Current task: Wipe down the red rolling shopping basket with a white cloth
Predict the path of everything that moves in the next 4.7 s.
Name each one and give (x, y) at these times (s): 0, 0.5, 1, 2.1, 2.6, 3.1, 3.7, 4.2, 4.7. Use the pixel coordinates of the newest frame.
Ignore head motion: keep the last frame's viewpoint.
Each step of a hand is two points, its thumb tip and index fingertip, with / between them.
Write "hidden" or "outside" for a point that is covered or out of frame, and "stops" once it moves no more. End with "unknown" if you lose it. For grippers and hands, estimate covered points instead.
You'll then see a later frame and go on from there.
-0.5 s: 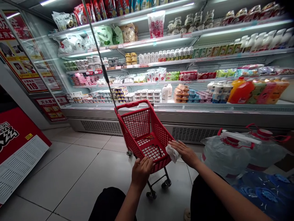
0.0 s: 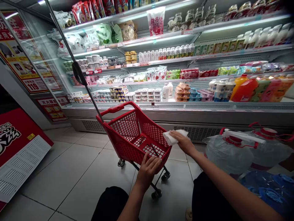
red rolling shopping basket: (139, 139) (130, 141) (126, 144) (130, 143) (132, 142) stops
white cloth: (174, 136) (161, 158) (163, 148) (150, 147) (148, 147) (168, 142) (165, 143) (161, 140) (167, 145)
left hand: (157, 165)/(163, 160) (153, 160)/(154, 148) (146, 156)/(146, 144) (138, 156)/(135, 142) (142, 156)/(140, 142) (143, 158)/(145, 144) (142, 158)/(143, 144) stops
right hand: (178, 140)/(169, 132) (162, 164)/(154, 155) (162, 153)/(158, 144) (153, 155)/(146, 144) (147, 154)/(142, 142) (166, 147)/(163, 137) (170, 149)/(161, 141) (161, 139)/(162, 140) (175, 153)/(167, 141)

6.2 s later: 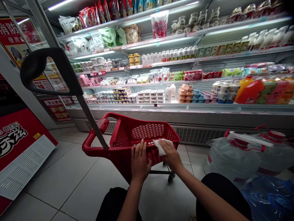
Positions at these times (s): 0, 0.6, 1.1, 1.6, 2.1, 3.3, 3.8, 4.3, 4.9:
red rolling shopping basket: (136, 141) (137, 142) (140, 140) (141, 140) (142, 138) (139, 139) (137, 138) (137, 137) (135, 139)
white cloth: (160, 147) (161, 144) (139, 147) (124, 146) (141, 142) (165, 140) (149, 143) (168, 143) (164, 156)
left hand: (147, 157)/(146, 143) (128, 155)/(131, 141) (122, 157)/(126, 140) (120, 153)/(121, 140) (122, 153)/(125, 138) (134, 152)/(139, 137) (136, 154)/(139, 137) (134, 152)/(136, 135) (149, 151)/(138, 143)
right hand: (165, 153)/(157, 141) (164, 148)/(158, 138) (143, 155)/(136, 142) (125, 156)/(118, 143) (142, 149)/(136, 139) (167, 144)/(161, 135) (151, 149)/(145, 138) (169, 148)/(165, 137) (171, 159)/(160, 154)

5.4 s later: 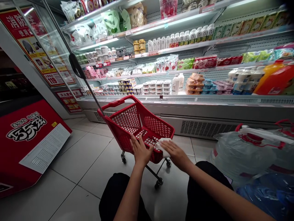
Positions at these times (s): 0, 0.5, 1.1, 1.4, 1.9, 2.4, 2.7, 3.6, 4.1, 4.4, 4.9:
red rolling shopping basket: (138, 129) (140, 129) (142, 129) (143, 128) (144, 130) (146, 129) (147, 130) (144, 130) stops
white cloth: (164, 146) (169, 142) (160, 148) (169, 141) (166, 153) (166, 139) (159, 153) (160, 153) (158, 138) (151, 162) (150, 141)
left hand: (150, 144)/(141, 135) (146, 147)/(139, 137) (139, 145)/(135, 135) (140, 144)/(139, 134) (132, 144)/(134, 136) (131, 143)/(133, 135) (136, 142)/(136, 134) (145, 151)/(147, 138) (141, 153)/(144, 140) (133, 150)/(132, 138) (138, 150)/(133, 139)
right hand: (170, 151)/(159, 144) (177, 147)/(168, 144) (169, 157)/(159, 154) (178, 145)/(169, 145) (170, 154)/(164, 153) (174, 146)/(165, 140) (165, 160)/(156, 155) (163, 153)/(155, 150) (160, 139)/(154, 138) (153, 160)/(145, 159) (153, 142)/(147, 140)

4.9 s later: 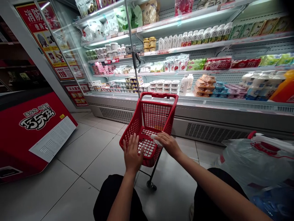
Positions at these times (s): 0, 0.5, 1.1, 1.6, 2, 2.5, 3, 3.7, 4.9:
white cloth: (157, 140) (159, 133) (146, 137) (169, 126) (160, 133) (176, 122) (173, 125) (179, 125) (176, 121)
left hand: (144, 148)/(140, 136) (147, 152)/(149, 141) (148, 148)/(146, 135) (146, 148)/(144, 135) (145, 148)/(144, 135) (147, 147)/(145, 135) (152, 147)/(151, 134) (154, 148)/(156, 136) (155, 150)/(158, 137)
right hand: (159, 141)/(154, 138) (163, 132)/(157, 130) (153, 141)/(145, 136) (174, 131)/(165, 124) (169, 138)/(160, 134) (183, 127)/(174, 122) (178, 130)/(170, 124) (185, 133)/(176, 125) (182, 126)/(174, 121)

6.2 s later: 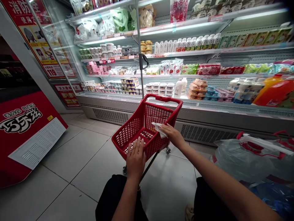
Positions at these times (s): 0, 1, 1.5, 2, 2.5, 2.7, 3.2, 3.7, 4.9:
red rolling shopping basket: (146, 131) (150, 127) (153, 128) (154, 127) (156, 126) (156, 126) (153, 126) (149, 126) (151, 128)
white cloth: (159, 129) (151, 150) (164, 138) (168, 146) (159, 151) (166, 150) (178, 140) (167, 148) (167, 137)
left hand: (145, 151)/(146, 139) (147, 151)/(149, 139) (150, 152)/(150, 140) (154, 152)/(153, 140) (151, 154)/(151, 139) (150, 154)/(150, 141) (157, 153)/(157, 145) (156, 155)/(160, 141) (153, 144)/(157, 130)
right hand: (165, 132)/(157, 128) (154, 152)/(146, 149) (170, 142)/(162, 137) (175, 153)/(168, 146) (158, 159)/(151, 151) (172, 159)/(164, 152) (184, 147)/(175, 138) (173, 154)/(165, 146) (170, 145)/(163, 134)

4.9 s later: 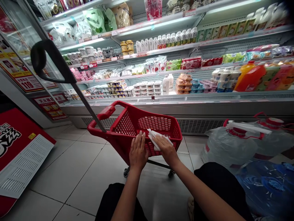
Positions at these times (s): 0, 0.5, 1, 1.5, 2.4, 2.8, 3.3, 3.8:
red rolling shopping basket: (140, 133) (141, 134) (142, 134) (144, 133) (152, 134) (148, 136) (150, 132) (150, 130)
white cloth: (157, 139) (151, 138) (173, 137) (150, 136) (146, 147) (136, 144) (136, 138) (133, 137)
left hand: (144, 149)/(145, 134) (142, 148)/(143, 134) (141, 150)/(141, 135) (142, 148)/(138, 133) (140, 140)/(139, 141) (137, 152)/(141, 137) (140, 148)/(143, 133) (137, 146)/(139, 131)
right hand: (161, 146)/(153, 137) (155, 145)/(147, 135) (178, 145)/(170, 134) (153, 140)/(147, 134) (164, 132)/(160, 130) (160, 143)/(158, 140) (160, 143)/(156, 133) (157, 147)/(157, 132)

